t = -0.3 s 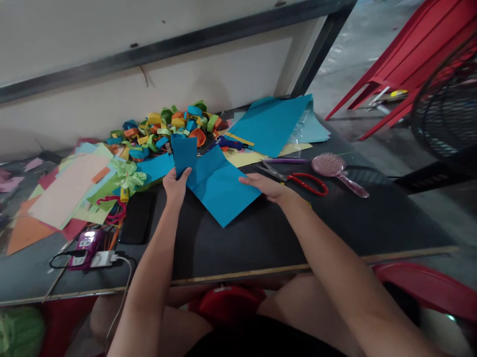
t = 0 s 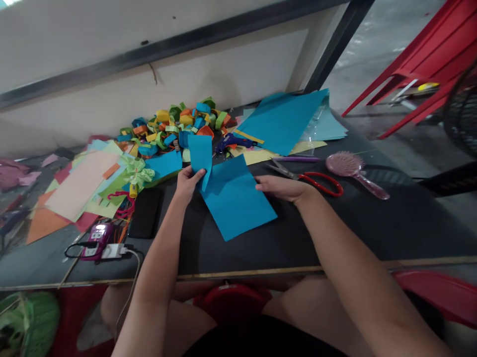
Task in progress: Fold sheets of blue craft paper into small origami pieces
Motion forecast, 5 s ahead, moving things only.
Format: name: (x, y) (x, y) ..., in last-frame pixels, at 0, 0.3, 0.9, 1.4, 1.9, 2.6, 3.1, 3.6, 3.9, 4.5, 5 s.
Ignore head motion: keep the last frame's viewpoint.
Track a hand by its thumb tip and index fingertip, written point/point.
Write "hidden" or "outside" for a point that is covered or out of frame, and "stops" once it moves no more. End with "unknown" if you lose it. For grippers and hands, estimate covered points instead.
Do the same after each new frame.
blue craft paper sheet: (237, 198) (240, 205) (234, 188) (228, 192) (227, 191) (228, 189) (229, 189) (226, 188) (226, 189) (230, 202) (228, 206)
small blue paper strip: (200, 157) (202, 159) (191, 162) stops
left hand: (204, 172)/(204, 168) (204, 168)/(203, 166) (202, 167)/(207, 165) (209, 170)/(195, 184) (209, 170)/(194, 183) (207, 169)/(194, 183) (210, 172)/(202, 182) (209, 170)/(196, 181) (208, 170)/(198, 181) (204, 174)/(211, 180) (215, 183)/(213, 182)
right hand: (248, 186)/(238, 180) (241, 180)/(240, 182) (245, 172)/(245, 171) (243, 170)/(251, 180) (242, 172)/(243, 179) (244, 172)/(242, 178) (243, 173)/(244, 178) (242, 173)/(249, 180) (243, 172)/(247, 179) (252, 169)/(246, 177) (241, 183)/(241, 183)

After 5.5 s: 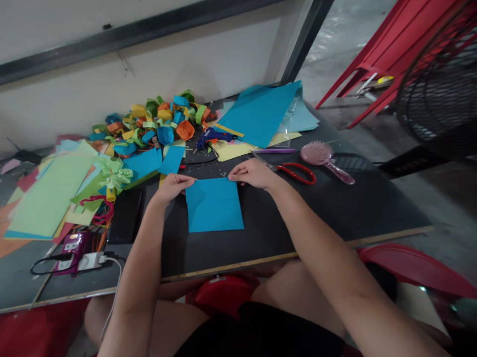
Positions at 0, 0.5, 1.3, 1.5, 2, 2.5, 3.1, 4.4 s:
blue craft paper sheet: (214, 205) (228, 215) (220, 205) (210, 201) (218, 194) (224, 209) (216, 198) (242, 140)
left hand: (197, 182)/(198, 180) (210, 187)/(214, 188) (206, 180)/(207, 179) (193, 176)/(193, 175) (198, 176)/(199, 175) (211, 184)/(214, 181) (201, 178)/(204, 175) (180, 164)/(195, 159)
right hand: (227, 178)/(228, 179) (215, 185)/(213, 188) (226, 180)/(228, 182) (232, 177)/(234, 179) (224, 170)/(220, 165) (218, 180)/(219, 184) (230, 173)/(231, 176) (267, 143)/(261, 139)

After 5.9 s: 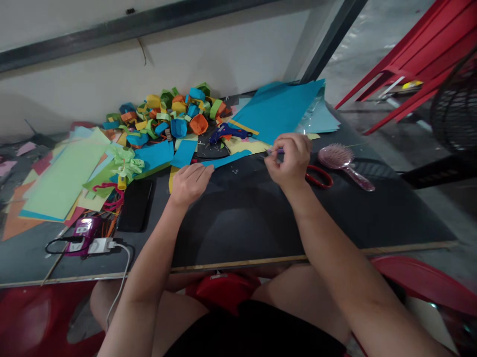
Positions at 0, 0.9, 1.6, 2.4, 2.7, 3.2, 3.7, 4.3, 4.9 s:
blue craft paper sheet: (227, 159) (222, 164) (222, 164) (216, 173) (215, 170) (217, 171) (219, 181) (222, 181) (225, 163)
left hand: (211, 174)/(215, 169) (215, 177)/(217, 174) (211, 175)/(215, 172) (215, 179)/(202, 180) (214, 180)/(197, 183) (216, 187)/(215, 177) (220, 193)/(217, 182) (218, 191)/(220, 186) (213, 171)/(199, 180)
right hand: (270, 155)/(268, 155) (252, 164)/(252, 164) (243, 165)/(241, 166) (235, 168)/(230, 171) (233, 168)/(229, 173) (233, 178)/(232, 177) (229, 189)/(225, 174) (231, 191)/(225, 174) (238, 169)/(245, 164)

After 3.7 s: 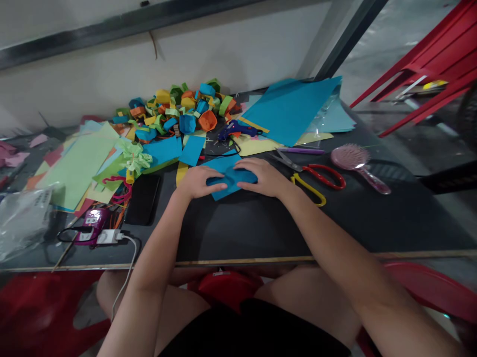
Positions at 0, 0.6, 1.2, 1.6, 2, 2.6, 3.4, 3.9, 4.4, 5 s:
blue craft paper sheet: (227, 178) (230, 178) (234, 159) (229, 152) (228, 151) (240, 166) (232, 146) (233, 160) (234, 203) (239, 201)
left hand: (228, 190)/(225, 178) (225, 187)/(228, 182) (223, 166)/(207, 175) (214, 156)/(199, 163) (214, 156)/(207, 153) (238, 177)/(234, 178) (223, 172)/(221, 175) (236, 181)/(235, 162) unknown
right hand: (237, 186)/(234, 171) (239, 188)/(233, 170) (248, 165)/(255, 160) (251, 165)/(251, 139) (254, 156)/(253, 153) (243, 173)/(244, 173) (269, 151)/(261, 160) (238, 162)/(243, 170) (237, 188)/(247, 185) (240, 175)/(235, 173)

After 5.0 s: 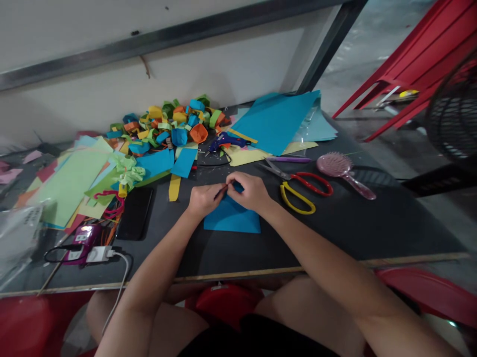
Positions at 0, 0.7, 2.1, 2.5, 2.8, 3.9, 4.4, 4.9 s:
blue craft paper sheet: (232, 212) (229, 207) (230, 203) (238, 201) (238, 206) (235, 205) (228, 215) (232, 225)
left hand: (224, 189)/(226, 186) (222, 186)/(222, 182) (215, 178)/(216, 184) (221, 182)/(221, 179) (223, 181)/(221, 168) (214, 168)/(224, 175) (227, 185)/(216, 197) (225, 192)/(223, 197)
right hand: (231, 186)/(227, 185) (240, 180)/(238, 180) (234, 188)/(248, 187) (235, 177)/(230, 171) (232, 178)/(229, 180) (234, 176)/(230, 179) (232, 176)/(227, 182) (233, 191)/(231, 192)

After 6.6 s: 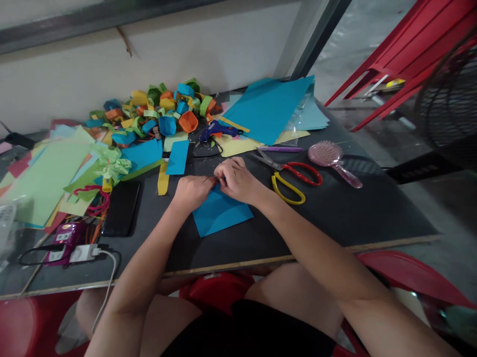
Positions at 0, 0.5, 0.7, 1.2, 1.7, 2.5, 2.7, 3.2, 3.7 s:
blue craft paper sheet: (221, 210) (209, 201) (211, 203) (217, 210) (215, 209) (216, 209) (208, 197) (216, 182) (212, 164)
left hand: (214, 182)/(212, 183) (205, 178)/(203, 179) (207, 179)/(203, 180) (209, 182)/(207, 186) (213, 184)/(208, 184) (210, 182)/(207, 185) (201, 176)/(198, 176) (215, 184)/(211, 155) (193, 163)/(199, 163)
right hand: (226, 179)/(222, 181) (242, 167)/(240, 164) (232, 170)/(233, 170) (221, 179)/(220, 179) (228, 177)/(226, 176) (226, 179)/(225, 177) (232, 170)/(233, 165) (217, 173)/(219, 174) (226, 167)/(229, 143)

